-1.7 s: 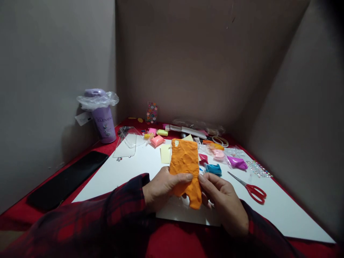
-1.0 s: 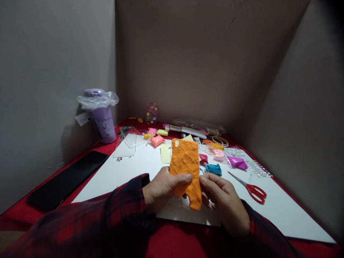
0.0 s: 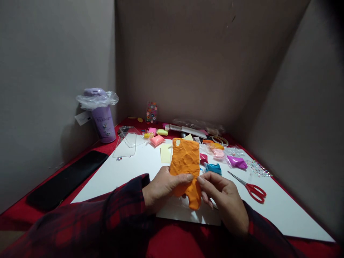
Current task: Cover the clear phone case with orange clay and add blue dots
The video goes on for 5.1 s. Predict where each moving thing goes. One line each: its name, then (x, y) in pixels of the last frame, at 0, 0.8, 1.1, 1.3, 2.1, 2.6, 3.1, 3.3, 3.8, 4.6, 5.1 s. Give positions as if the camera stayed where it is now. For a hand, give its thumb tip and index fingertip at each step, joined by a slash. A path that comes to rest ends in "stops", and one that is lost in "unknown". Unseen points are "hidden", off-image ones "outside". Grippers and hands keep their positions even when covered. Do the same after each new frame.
clear phone case covered in orange clay: (186, 172) (187, 174) (185, 172) (184, 172) (181, 168) (182, 168) (179, 166) (180, 166) (179, 166) (179, 165) (179, 163)
left hand: (195, 176)/(196, 175) (195, 179)/(198, 177) (193, 175)/(196, 171) (192, 175)/(195, 171) (190, 171)/(191, 169) (190, 171)/(191, 169) (188, 168)/(191, 167) (188, 168)/(191, 168) (188, 167)/(190, 165) (188, 166)/(190, 163) (187, 165)/(192, 163)
right hand: (199, 176)/(201, 189) (201, 172)/(203, 188) (200, 174)/(202, 189) (199, 175)/(201, 189) (198, 181)/(201, 192) (199, 181)/(200, 194) (199, 183)/(198, 194) (200, 182)/(199, 193) (199, 185)/(197, 195) (199, 190)/(198, 197) (201, 175)/(200, 192)

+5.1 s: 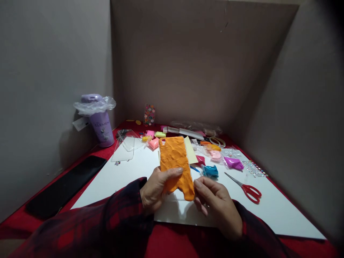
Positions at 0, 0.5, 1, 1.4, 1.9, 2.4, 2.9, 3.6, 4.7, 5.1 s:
left hand: (182, 170)/(188, 167) (182, 168)/(187, 165) (181, 165)/(184, 165) (178, 159)/(185, 160) (181, 161)/(186, 162) (179, 158)/(187, 161) (180, 159)/(189, 163) (180, 161)/(188, 163) (181, 161)/(188, 164) (175, 157)/(183, 160)
right hand: (196, 179)/(196, 195) (193, 178)/(191, 188) (191, 176)/(192, 191) (190, 176)/(193, 188) (192, 167)/(191, 176) (194, 157)/(190, 168) (194, 159)/(193, 169) (192, 161)/(193, 170) (192, 161)/(193, 170) (189, 167)/(189, 171)

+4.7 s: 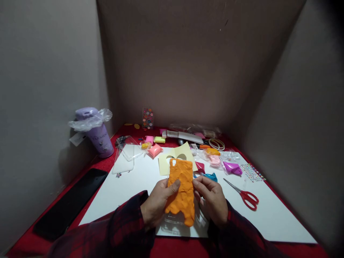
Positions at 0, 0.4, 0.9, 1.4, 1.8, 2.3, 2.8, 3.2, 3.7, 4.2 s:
clear phone case covered in orange clay: (181, 191) (178, 186) (178, 186) (178, 185) (182, 181) (181, 181) (183, 181) (182, 180) (183, 180) (184, 180)
left hand: (181, 181)/(188, 181) (176, 175)/(183, 177) (177, 175)/(183, 177) (175, 174)/(183, 176) (182, 181)/(189, 182) (189, 196)/(192, 187) (190, 198)/(194, 187) (190, 197)/(193, 189) (193, 208)/(196, 191) (190, 201)/(192, 196)
right hand: (193, 179)/(194, 187) (190, 186)/(190, 188) (190, 185)/(191, 191) (188, 185)/(191, 194) (193, 182)/(194, 188) (192, 182)/(194, 188) (194, 180)/(195, 187) (193, 182)/(194, 188) (194, 181)/(195, 186) (195, 180)/(196, 184)

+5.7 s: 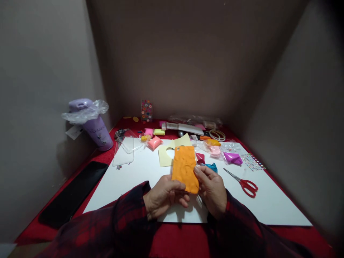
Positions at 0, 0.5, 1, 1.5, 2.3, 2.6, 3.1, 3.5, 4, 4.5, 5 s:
clear phone case covered in orange clay: (185, 169) (187, 169) (186, 170) (177, 164) stops
left hand: (187, 186)/(193, 184) (191, 197)/(194, 186) (189, 187)/(195, 185) (183, 177)/(188, 171) (182, 178)/(187, 171) (182, 177)/(186, 171) (179, 174)/(185, 169) (180, 175)/(185, 169) (183, 178)/(187, 173) stops
right hand: (195, 168)/(196, 173) (197, 167)/(197, 170) (196, 168)/(197, 171) (194, 169)/(189, 172) (186, 179)/(185, 171) (184, 181)/(186, 169) (191, 178)/(192, 164) stops

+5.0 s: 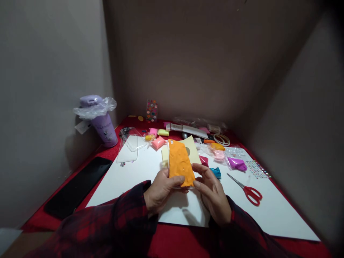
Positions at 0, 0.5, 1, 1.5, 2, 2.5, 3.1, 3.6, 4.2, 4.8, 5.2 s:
clear phone case covered in orange clay: (180, 164) (180, 165) (180, 164) (180, 164) (181, 163) (180, 164) (180, 163) (181, 163) (181, 163) (186, 167) (190, 164)
left hand: (187, 178)/(190, 172) (186, 179)/(191, 173) (186, 177)/(190, 171) (185, 177)/(190, 170) (188, 179)/(191, 174) (186, 177)/(191, 171) (186, 177)/(190, 171) (188, 178)/(191, 173) (187, 177)/(190, 171) (190, 179)/(197, 178) (195, 191)/(197, 184)
right hand: (195, 180)/(195, 166) (193, 182)/(194, 167) (196, 178)/(197, 165) (196, 182)/(198, 164) (193, 182)/(194, 165) (194, 184)/(195, 164) (197, 183)/(197, 164) (193, 182)/(195, 165) (194, 182)/(195, 165) (195, 178)/(188, 170) (196, 177)/(192, 170)

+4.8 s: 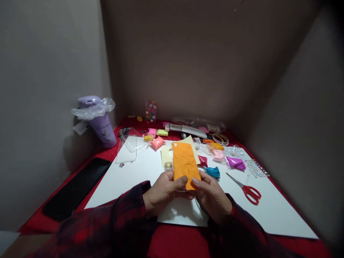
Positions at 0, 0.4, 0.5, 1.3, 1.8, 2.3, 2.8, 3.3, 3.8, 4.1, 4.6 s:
clear phone case covered in orange clay: (185, 166) (188, 164) (189, 165) (191, 165) stops
left hand: (189, 179)/(196, 177) (193, 190)/(195, 183) (192, 189)/(195, 184) (189, 191)/(194, 181) (189, 188)/(194, 185) (187, 184)/(194, 180) (183, 175)/(178, 165) (187, 182)/(178, 167) (182, 183)/(179, 169) (183, 181)/(178, 167) (183, 178)/(180, 176)
right hand: (193, 177)/(187, 169) (194, 177)/(190, 170) (194, 177)/(191, 170) (193, 182)/(190, 175) (192, 182)/(189, 173) (193, 180)/(190, 173) (193, 179)/(190, 171) (191, 181)/(187, 172) stops

